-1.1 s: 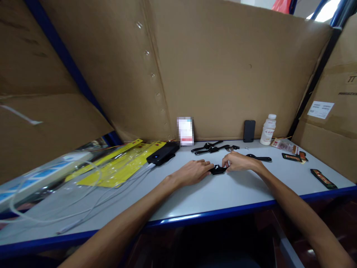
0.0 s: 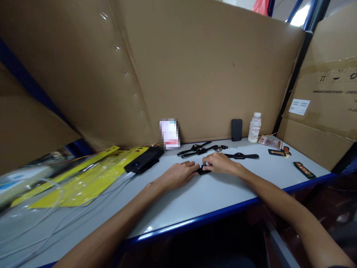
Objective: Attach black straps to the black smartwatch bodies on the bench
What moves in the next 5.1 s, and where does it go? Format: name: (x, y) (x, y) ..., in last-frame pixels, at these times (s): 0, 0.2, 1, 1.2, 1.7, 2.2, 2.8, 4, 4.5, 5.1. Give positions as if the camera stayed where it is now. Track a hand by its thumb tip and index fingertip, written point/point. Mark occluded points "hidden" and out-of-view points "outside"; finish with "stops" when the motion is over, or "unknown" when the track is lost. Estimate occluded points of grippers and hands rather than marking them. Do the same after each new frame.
black smartwatch with straps: (203, 170) (204, 171) (198, 164) (193, 159) (193, 158) stops
black smartwatch with straps: (239, 156) (239, 156) (239, 156) (239, 156) (239, 156) (237, 158) (204, 174) stops
small silver plate: hidden hidden (217, 150) (217, 150) (217, 150) (217, 150) hidden hidden (217, 160) (205, 172)
left hand: (197, 172)/(196, 174) (196, 172)/(196, 174) (190, 166)/(191, 166) (186, 162)/(187, 160) (185, 163)/(187, 161) (185, 163)/(187, 161) (187, 160)/(189, 158) (198, 179)/(201, 171) (191, 181)/(194, 174) (187, 179)/(190, 177)
right hand: (204, 170)/(204, 167) (203, 170)/(205, 168) (235, 144)/(234, 144) (228, 144)/(230, 141) (223, 150)/(226, 153) (242, 162)/(238, 157) (208, 160)/(208, 160) unknown

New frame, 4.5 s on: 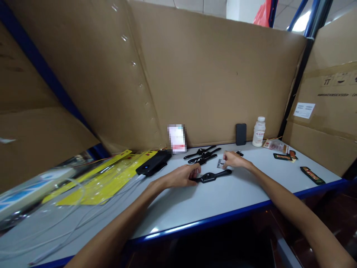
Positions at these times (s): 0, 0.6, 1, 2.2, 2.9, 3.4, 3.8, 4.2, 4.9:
small silver plate: (221, 164) (210, 175) (210, 176) (210, 176) (210, 176) hidden hidden hidden hidden
small black watch back cover: (240, 153) (240, 153) (240, 153) (223, 165) (210, 171) (210, 174) stops
left hand: (196, 184)/(199, 177) (192, 182)/(195, 180) (198, 182)/(198, 180) (199, 182)/(199, 180) (197, 183)/(199, 180) (198, 184)/(199, 180) (197, 183)/(199, 180) (199, 183)/(205, 165) (199, 182)/(205, 161)
right hand: (223, 169)/(223, 161) (210, 172)/(205, 173) (218, 158)/(215, 158) (225, 172)/(222, 165) (211, 169)/(212, 166) (227, 155)/(221, 146) (224, 161)/(220, 160) (226, 160)/(219, 156) (212, 172)/(208, 172)

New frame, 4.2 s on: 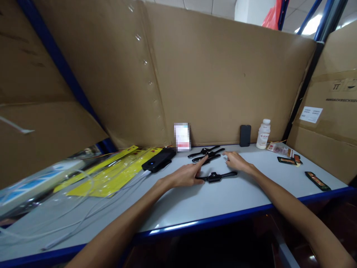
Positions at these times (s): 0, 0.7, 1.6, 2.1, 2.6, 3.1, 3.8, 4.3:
right hand: (229, 161)/(223, 157) (215, 172)/(212, 172) (211, 174)/(209, 176) (212, 173)/(211, 174) (215, 176)/(218, 177) (214, 177)/(212, 178) (213, 177)/(212, 178) (215, 171)/(211, 173)

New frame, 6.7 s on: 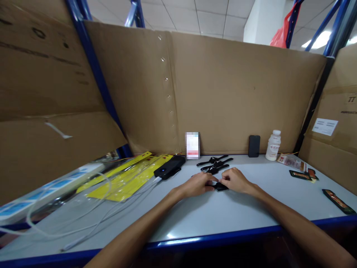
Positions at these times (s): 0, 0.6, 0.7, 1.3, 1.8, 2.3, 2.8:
right hand: (222, 180)/(223, 184) (220, 181)/(221, 184) (221, 179)/(222, 183) (227, 181)/(218, 181) (224, 187)/(220, 188) (229, 187)/(223, 188) (226, 183)/(222, 183)

